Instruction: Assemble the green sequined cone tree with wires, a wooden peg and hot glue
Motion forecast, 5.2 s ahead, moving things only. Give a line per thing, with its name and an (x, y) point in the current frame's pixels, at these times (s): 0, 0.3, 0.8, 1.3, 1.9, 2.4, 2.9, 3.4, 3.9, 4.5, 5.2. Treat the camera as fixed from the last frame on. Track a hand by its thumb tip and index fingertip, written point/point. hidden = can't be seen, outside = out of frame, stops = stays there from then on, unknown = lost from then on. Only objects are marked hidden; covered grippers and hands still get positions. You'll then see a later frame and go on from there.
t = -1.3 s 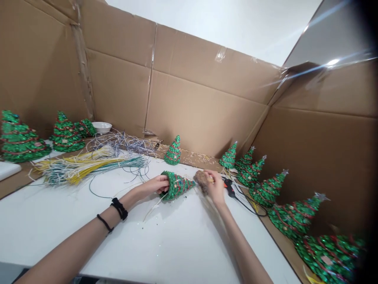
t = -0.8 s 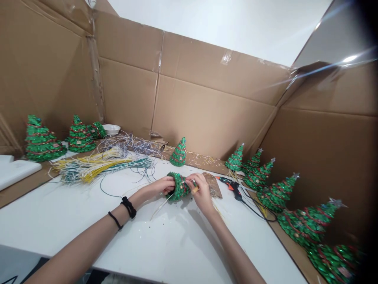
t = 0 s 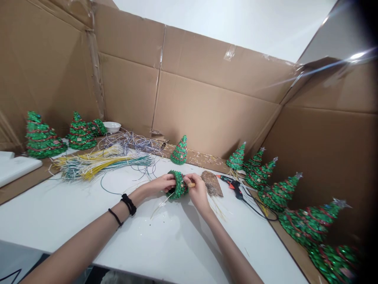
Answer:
wooden peg tool: (192, 185) (191, 185) (191, 185) (191, 183) (189, 201) (187, 200) (186, 200) (187, 198) (187, 197) (187, 197) (189, 183)
left hand: (180, 184)/(177, 184) (180, 184)/(176, 184) (180, 183)/(182, 183) (180, 182)/(181, 184) (180, 180)/(180, 183) (179, 181)/(179, 183) (180, 180)/(183, 180) (179, 179)/(183, 179) (178, 179)/(182, 177) stops
right hand: (186, 177)/(184, 181) (185, 177)/(183, 182) (184, 178)/(185, 180) (182, 179)/(185, 181) (184, 187)/(180, 180) (183, 187)/(179, 180) (183, 186)/(178, 179) (182, 185)/(178, 181) (181, 185)/(178, 181) (181, 185)/(178, 182) (181, 175)/(175, 169)

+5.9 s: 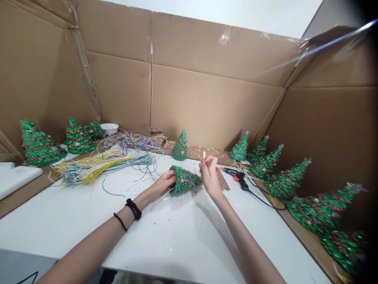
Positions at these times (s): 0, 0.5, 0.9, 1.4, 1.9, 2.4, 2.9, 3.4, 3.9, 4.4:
wooden peg tool: (204, 156) (192, 170) (189, 171) (190, 169) (199, 172) (218, 179) (215, 179) (210, 180) (201, 168) (201, 172)
left hand: (182, 179)/(185, 177) (182, 177)/(185, 176) (181, 176)/(185, 177) (183, 177)/(187, 175) (182, 176)/(184, 176) (183, 177)/(183, 174) (182, 178)/(182, 176) (178, 173)/(175, 178) (181, 174)/(176, 181) (180, 174)/(178, 180)
right hand: (203, 161)/(205, 162) (192, 168)/(192, 171) (188, 169)/(188, 171) (186, 170)/(187, 172) (203, 161)/(203, 156) (204, 163)/(201, 180) (205, 163)/(199, 182) (199, 164)/(197, 183) (189, 162)/(192, 175) (189, 163)/(191, 178)

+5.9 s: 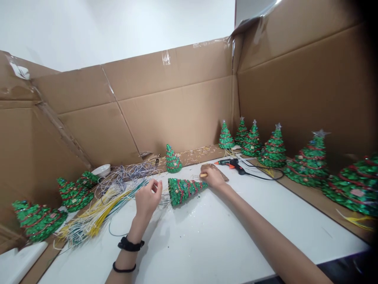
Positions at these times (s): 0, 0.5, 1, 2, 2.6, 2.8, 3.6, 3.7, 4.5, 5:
wooden peg tool: (204, 175) (204, 172) (204, 176) (193, 178) (198, 172) (198, 173) (201, 174) (201, 175) (211, 170) (224, 163)
yellow and white wire pair: (162, 197) (168, 201) (187, 219) (186, 194) (184, 205) (192, 223) (186, 189) (186, 188) (190, 182) (200, 177)
left hand: (160, 182)/(158, 189) (172, 192)/(176, 196) (191, 211)/(194, 217) (175, 186)/(179, 188) (186, 189)/(188, 195) (188, 191)/(190, 194) (188, 190)/(191, 195) (187, 189)/(189, 194) (188, 190)/(191, 194) (192, 193)/(194, 198)
right hand: (203, 177)/(201, 177) (206, 173)/(201, 172) (205, 179)/(204, 179) (179, 184)/(178, 183) (185, 177)/(186, 182) (184, 177)/(186, 183) (185, 179)/(184, 178) (184, 180)/(181, 176) (195, 165)/(191, 163) (211, 156)/(209, 154)

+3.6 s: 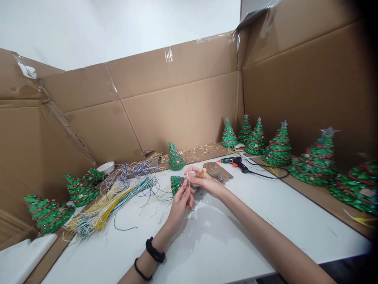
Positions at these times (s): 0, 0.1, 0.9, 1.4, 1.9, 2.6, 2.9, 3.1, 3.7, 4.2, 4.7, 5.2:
green sequined cone tree: (178, 184) (178, 184) (178, 184) (178, 184) (178, 184) (178, 184) (178, 184) (182, 194) (181, 191) stops
wooden peg tool: (204, 172) (204, 172) (213, 168) (227, 161) (221, 162) (201, 189) (190, 204) (187, 201) (191, 195) (190, 196) stops
yellow and white wire pair: (189, 186) (189, 186) (193, 180) (203, 175) (201, 179) (197, 170) (206, 167) (206, 174) (177, 183) stops
left hand: (191, 187)/(194, 192) (190, 187)/(192, 191) (191, 187)/(194, 191) (195, 190)/(197, 196) (195, 190)/(199, 193) (186, 188)/(187, 193) (178, 187)/(181, 191) (180, 187)/(181, 191) (176, 181)/(177, 185) (176, 182)/(177, 188) (173, 182)/(173, 192) (173, 183)/(175, 189)
right hand: (187, 177)/(187, 175) (187, 177)/(184, 174) (198, 162)/(194, 161) (214, 154)/(212, 152) (206, 160)/(205, 158) (214, 156)/(216, 148) (183, 187)/(173, 184) (179, 188)/(174, 183) (184, 182)/(182, 184) (183, 183)/(183, 186) stops

